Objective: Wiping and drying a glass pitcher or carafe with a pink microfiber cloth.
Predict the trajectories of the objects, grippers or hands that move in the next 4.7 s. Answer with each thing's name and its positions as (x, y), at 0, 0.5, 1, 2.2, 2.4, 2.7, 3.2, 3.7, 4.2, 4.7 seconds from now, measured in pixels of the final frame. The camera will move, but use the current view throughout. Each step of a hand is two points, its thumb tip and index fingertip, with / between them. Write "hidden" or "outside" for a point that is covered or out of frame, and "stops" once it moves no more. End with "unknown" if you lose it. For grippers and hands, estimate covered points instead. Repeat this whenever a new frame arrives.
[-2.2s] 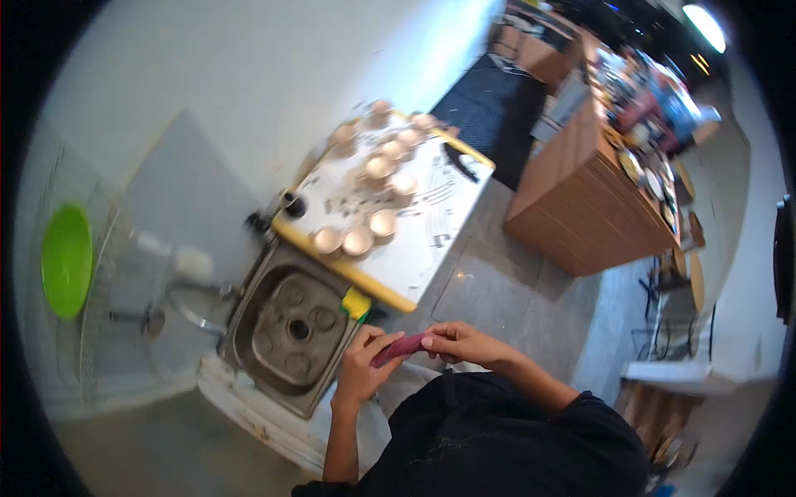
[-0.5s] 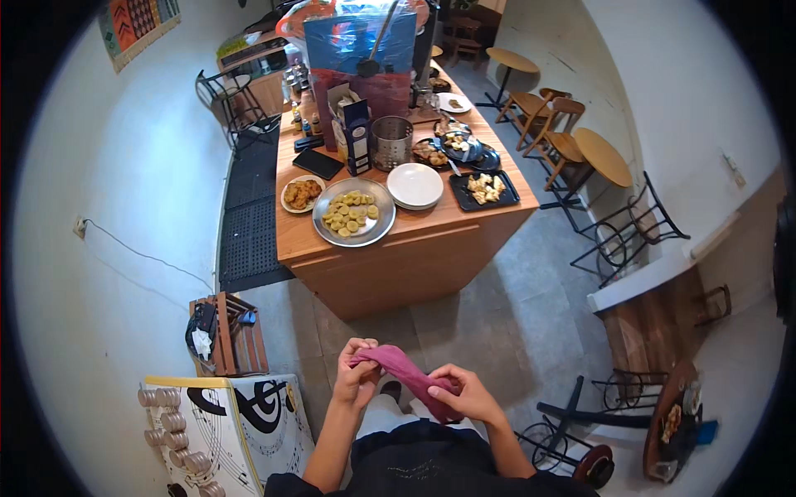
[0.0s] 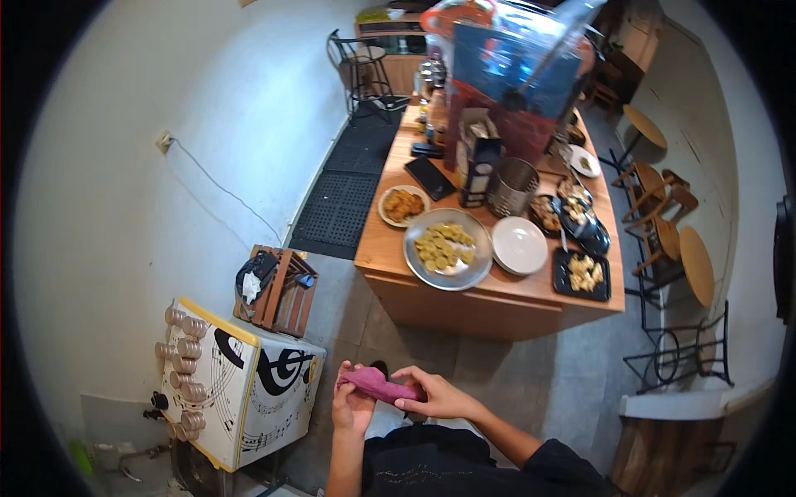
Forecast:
pink microfiber cloth: (382, 386) (301, 311) (295, 253) (313, 160) (313, 145) (324, 126) (341, 114) (354, 116) (356, 117) (358, 110)
left hand: (352, 385)/(345, 362) (291, 310)/(291, 290) (298, 257)/(294, 241) (314, 158)/(317, 154) (314, 145)/(318, 141) (327, 131)/(332, 121) (344, 116)/(347, 106) (353, 114)/(355, 114) (357, 119)/(358, 120) (355, 108)/(361, 113)
right hand: (398, 404)/(397, 380) (314, 333)/(320, 326) (426, 190)/(435, 178) (444, 212)/(465, 191) (446, 215)/(466, 190) (374, 144)/(391, 135) (346, 114)/(350, 113) (355, 125)/(363, 124) (360, 119)/(360, 116) (372, 103)/(361, 114)

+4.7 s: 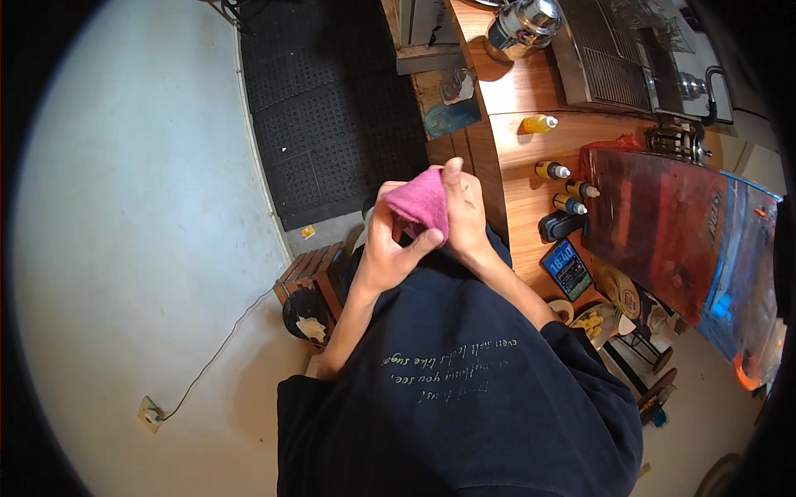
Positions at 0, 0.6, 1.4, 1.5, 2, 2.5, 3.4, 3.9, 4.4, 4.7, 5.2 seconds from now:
pink microfiber cloth: (420, 204) (427, 180) (416, 195) (412, 207) (400, 292) (423, 314) (447, 311) (444, 305) (436, 304) (429, 314) (401, 292)
left hand: (443, 242)/(418, 188) (423, 196)/(415, 197) (394, 204)/(397, 208) (398, 222)/(396, 225) (402, 320)/(402, 316) (428, 328)/(426, 321) (441, 304)/(449, 318) (459, 299)/(459, 319) (420, 294)/(435, 294) (417, 310)/(424, 300) (367, 267)/(382, 278)
right hand: (440, 160)/(426, 201) (458, 161)/(420, 160) (428, 213)/(428, 183) (438, 226)/(426, 194) (420, 290)/(417, 262) (436, 300)/(423, 278) (462, 280)/(441, 297) (461, 278)/(448, 292) (461, 285)/(445, 273) (449, 287)/(434, 289) (413, 278)/(415, 271)

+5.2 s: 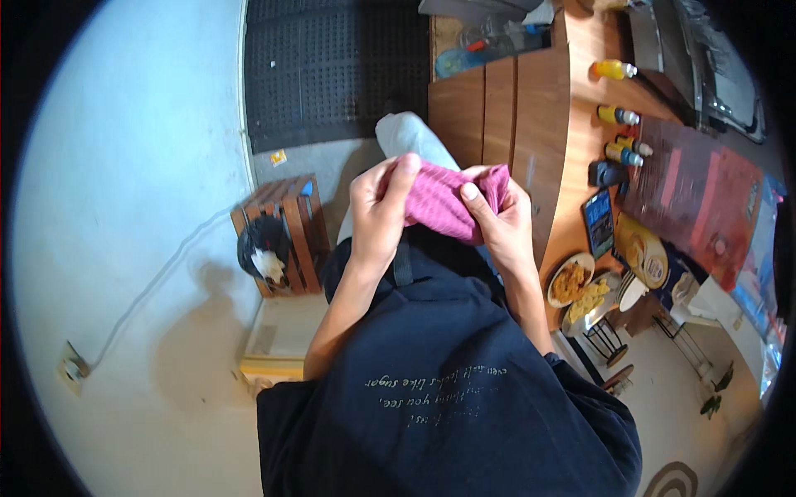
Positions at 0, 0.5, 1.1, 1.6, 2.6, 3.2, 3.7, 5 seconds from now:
pink microfiber cloth: (445, 200) outside hidden hidden hidden hidden hidden hidden
left hand: (411, 152)/(423, 175) outside unknown
right hand: (463, 184)/(460, 179) (493, 6)/outside unknown

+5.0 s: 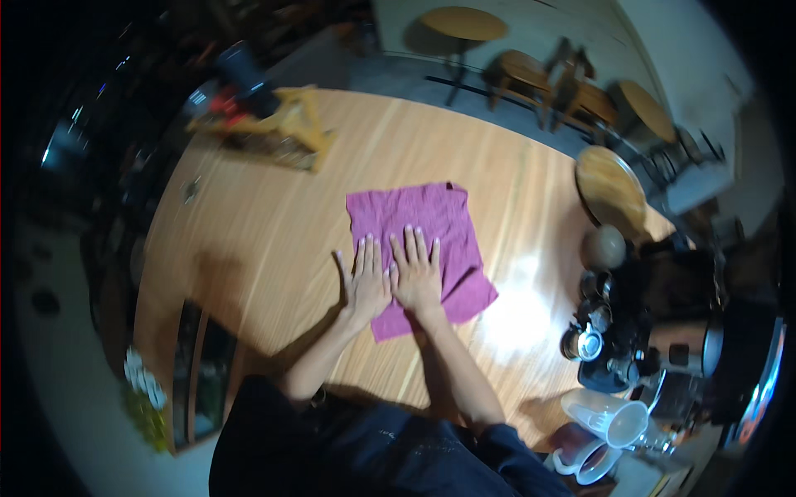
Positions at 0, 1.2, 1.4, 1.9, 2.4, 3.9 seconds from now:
pink microfiber cloth: (417, 255) (164, 254) (166, 289) (159, 321) (186, 333) (373, 360)
left hand: (386, 271)/(374, 242) (170, 329)/(158, 333) (167, 338)/(157, 344) (154, 347)/(150, 353) (174, 345)/(166, 343) (306, 313)/(327, 311)
right hand: (393, 266)/(396, 234) (159, 272)/(151, 258) (172, 315)/(161, 302) (154, 345)/(150, 336) (184, 346)/(182, 340) (442, 409)/(441, 403)

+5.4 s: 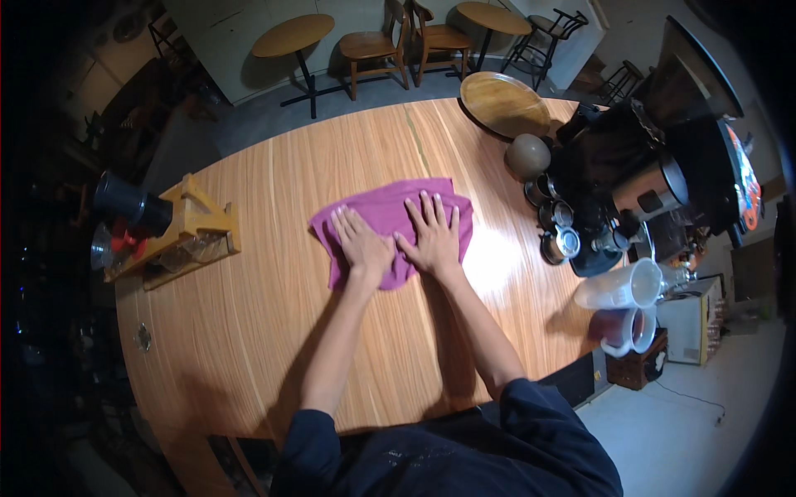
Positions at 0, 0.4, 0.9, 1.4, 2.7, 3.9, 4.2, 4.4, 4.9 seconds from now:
pink microfiber cloth: (392, 231) (380, 146) (391, 173) (409, 353) (364, 185) (317, 389) (283, 379) (257, 350) (237, 303)
left hand: (382, 236)/(351, 210) (367, 143)/(342, 123) (378, 178)/(359, 152) (414, 384)/(368, 347) (349, 166)/(320, 144) (304, 398)/(272, 371) (270, 380)/(238, 356) (238, 340)/(209, 321) (221, 288)/(195, 270)
right hand: (398, 235)/(413, 198) (385, 142)/(397, 117) (397, 176)/(410, 145) (418, 383)/(439, 343) (370, 165)/(385, 138) (329, 397)/(342, 370) (291, 381)/(298, 351) (255, 342)/(256, 308) (233, 289)/(240, 258)

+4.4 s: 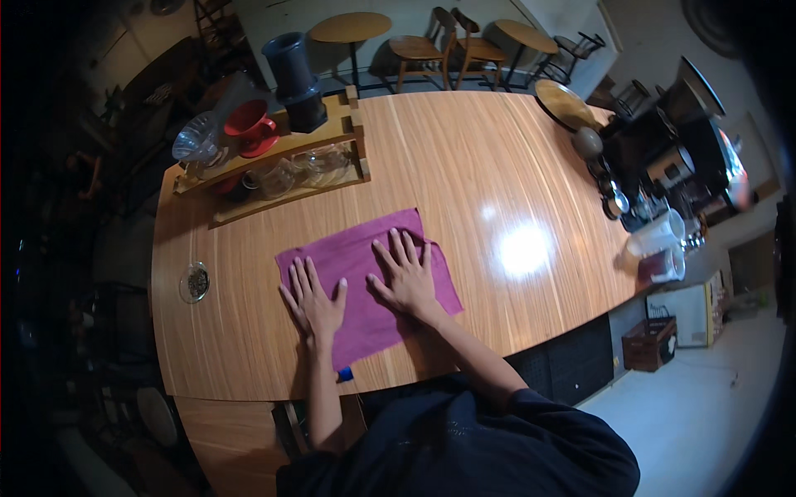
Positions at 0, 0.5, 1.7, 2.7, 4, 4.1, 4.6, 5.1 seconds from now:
pink microfiber cloth: (369, 288) (342, 241) (338, 242) (366, 292) (480, 285) (482, 285) (471, 277) (367, 324)
clear glass carafe: (322, 162) (322, 162) (322, 162) (322, 162) (318, 175) (323, 180) (362, 261) (335, 330)
left hand: (341, 281)/(306, 259) (319, 228)/(287, 207) (317, 235)/(286, 217) (343, 295)/(320, 277) (308, 175)/(300, 187) (307, 177)/(303, 189) (355, 266)/(326, 283) (349, 341)/(324, 371)
right hand: (372, 277)/(380, 239) (345, 224)/(357, 192) (344, 233)/(354, 201) (364, 300)/(368, 267) (499, 287)/(507, 266) (500, 289)/(508, 269) (518, 277)/(487, 256) (384, 429)/(383, 367)

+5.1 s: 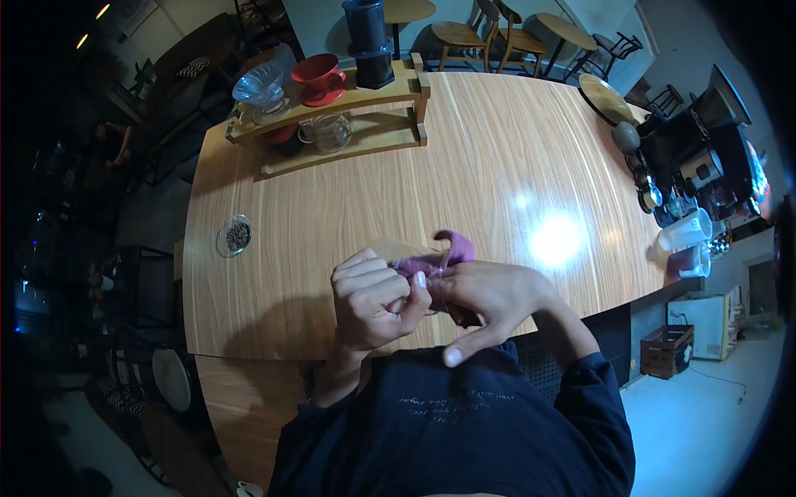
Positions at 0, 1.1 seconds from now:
pink microfiber cloth: (438, 261) (471, 288)
clear glass carafe: (404, 265) (423, 260)
left hand: (418, 276)/(388, 307) (387, 230)/(392, 250)
right hand: (449, 369)/(444, 312) (448, 316)/(440, 302)

